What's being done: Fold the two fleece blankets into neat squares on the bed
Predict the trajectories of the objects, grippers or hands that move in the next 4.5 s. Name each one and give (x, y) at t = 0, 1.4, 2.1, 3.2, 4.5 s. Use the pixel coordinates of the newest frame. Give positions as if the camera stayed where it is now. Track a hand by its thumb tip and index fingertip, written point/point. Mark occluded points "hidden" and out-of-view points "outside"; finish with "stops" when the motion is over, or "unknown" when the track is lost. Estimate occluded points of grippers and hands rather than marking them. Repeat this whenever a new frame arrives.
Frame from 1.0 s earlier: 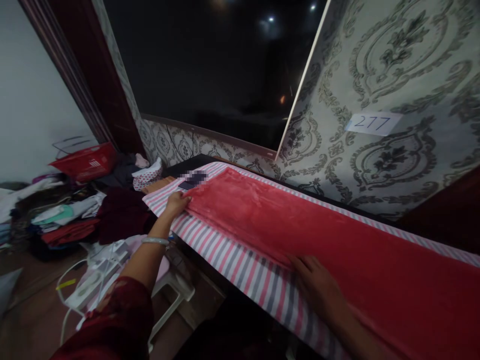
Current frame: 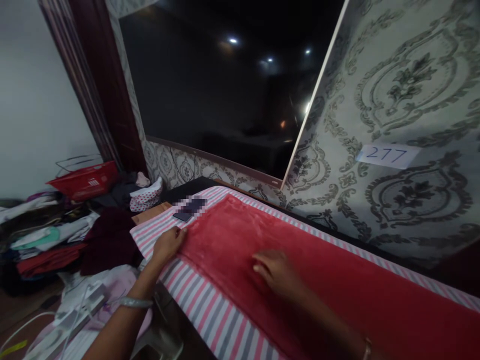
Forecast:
red fleece blanket: (330, 290) (249, 252) (274, 272) (275, 261) outside
left hand: (184, 229)/(182, 236) (177, 240)/(176, 237) (177, 236)/(176, 234) (178, 238)/(175, 233) outside
right hand: (255, 265)/(249, 255) (230, 201)/(232, 200) (229, 205)/(232, 195) (227, 191)/(229, 191) (349, 246)/(353, 229)

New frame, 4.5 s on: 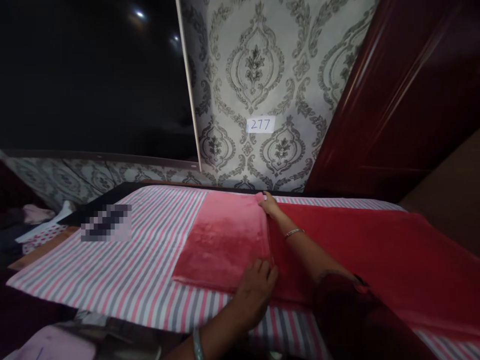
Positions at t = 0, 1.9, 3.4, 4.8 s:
red fleece blanket: (315, 250) (272, 243) (248, 243) (239, 233)
left hand: (266, 282)/(276, 270) (194, 262)/(195, 260) (199, 264)/(205, 240) (240, 283)/(248, 261)
right hand: (257, 202)/(259, 189) (233, 206)/(231, 203) (205, 207)/(207, 199) (428, 279)/(438, 277)

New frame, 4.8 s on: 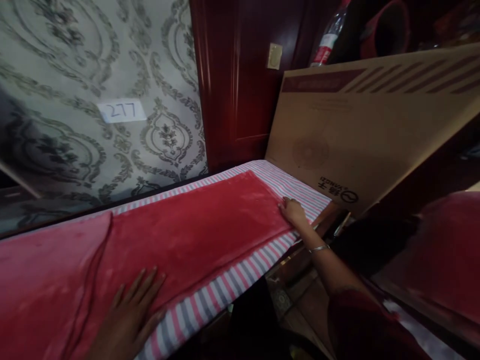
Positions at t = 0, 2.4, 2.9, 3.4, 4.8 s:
red fleece blanket: (143, 255) (98, 292) (95, 293) (98, 294) (107, 296)
left hand: (160, 308)/(165, 277) (155, 213)/(154, 211) (149, 213)/(146, 201) unknown
right hand: (279, 204)/(283, 200) (165, 294)/(136, 281) (153, 307)/(121, 297) (204, 241)/(198, 224) (181, 206)/(183, 198)

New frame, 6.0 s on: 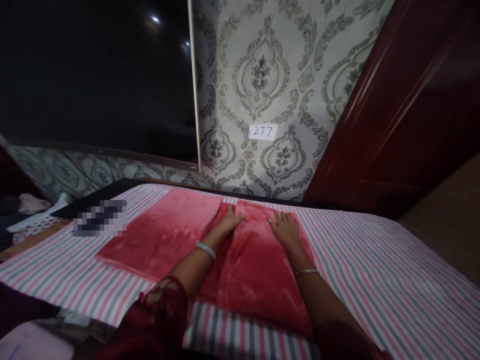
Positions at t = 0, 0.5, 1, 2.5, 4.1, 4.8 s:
red fleece blanket: (214, 250) (214, 249) (216, 249) (219, 253) (171, 237) (245, 254)
right hand: (271, 220)/(275, 213) (264, 212)/(266, 206) (237, 211)/(237, 204) (197, 238)/(199, 221) unknown

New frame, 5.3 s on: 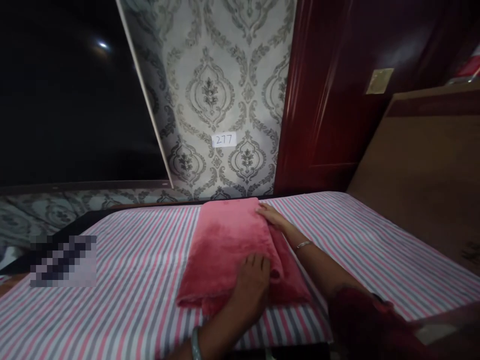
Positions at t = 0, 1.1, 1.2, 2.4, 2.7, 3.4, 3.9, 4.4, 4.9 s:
red fleece blanket: (234, 248) (241, 248) (242, 249) (198, 260) (200, 263) (204, 263) (208, 264) (209, 254) (209, 244)
left hand: (263, 273)/(268, 266) (208, 244)/(202, 238) (209, 245)/(202, 238) (140, 259)/(138, 253) (154, 297)/(153, 294) (165, 305)/(171, 306) (177, 297)/(180, 321) unknown
right hand: (256, 210)/(254, 206) (274, 237)/(275, 219) (274, 237)/(275, 218) (263, 254)/(261, 249) (264, 225)/(264, 223) (256, 224)/(258, 231) (255, 228)/(253, 227) unknown

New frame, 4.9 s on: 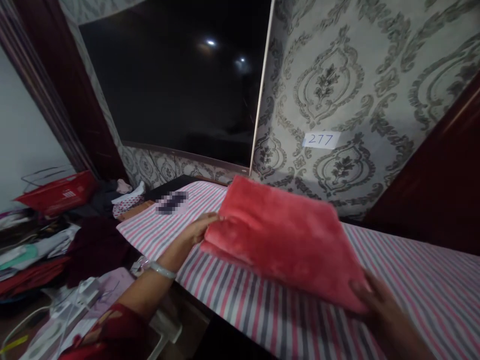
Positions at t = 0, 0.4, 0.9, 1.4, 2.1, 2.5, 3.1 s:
red fleece blanket: (283, 238) (270, 246) stops
left hand: (226, 224)/(219, 226) (230, 229)/(226, 223) (240, 214)/(231, 200) (264, 227)/(257, 210) (246, 221)/(235, 206) (261, 259)/(261, 236) (221, 252)/(217, 234)
right hand: (342, 283)/(343, 269) (328, 269)/(331, 256) (314, 238)/(322, 220) (280, 230)/(287, 218) (279, 229)/(286, 216) unknown

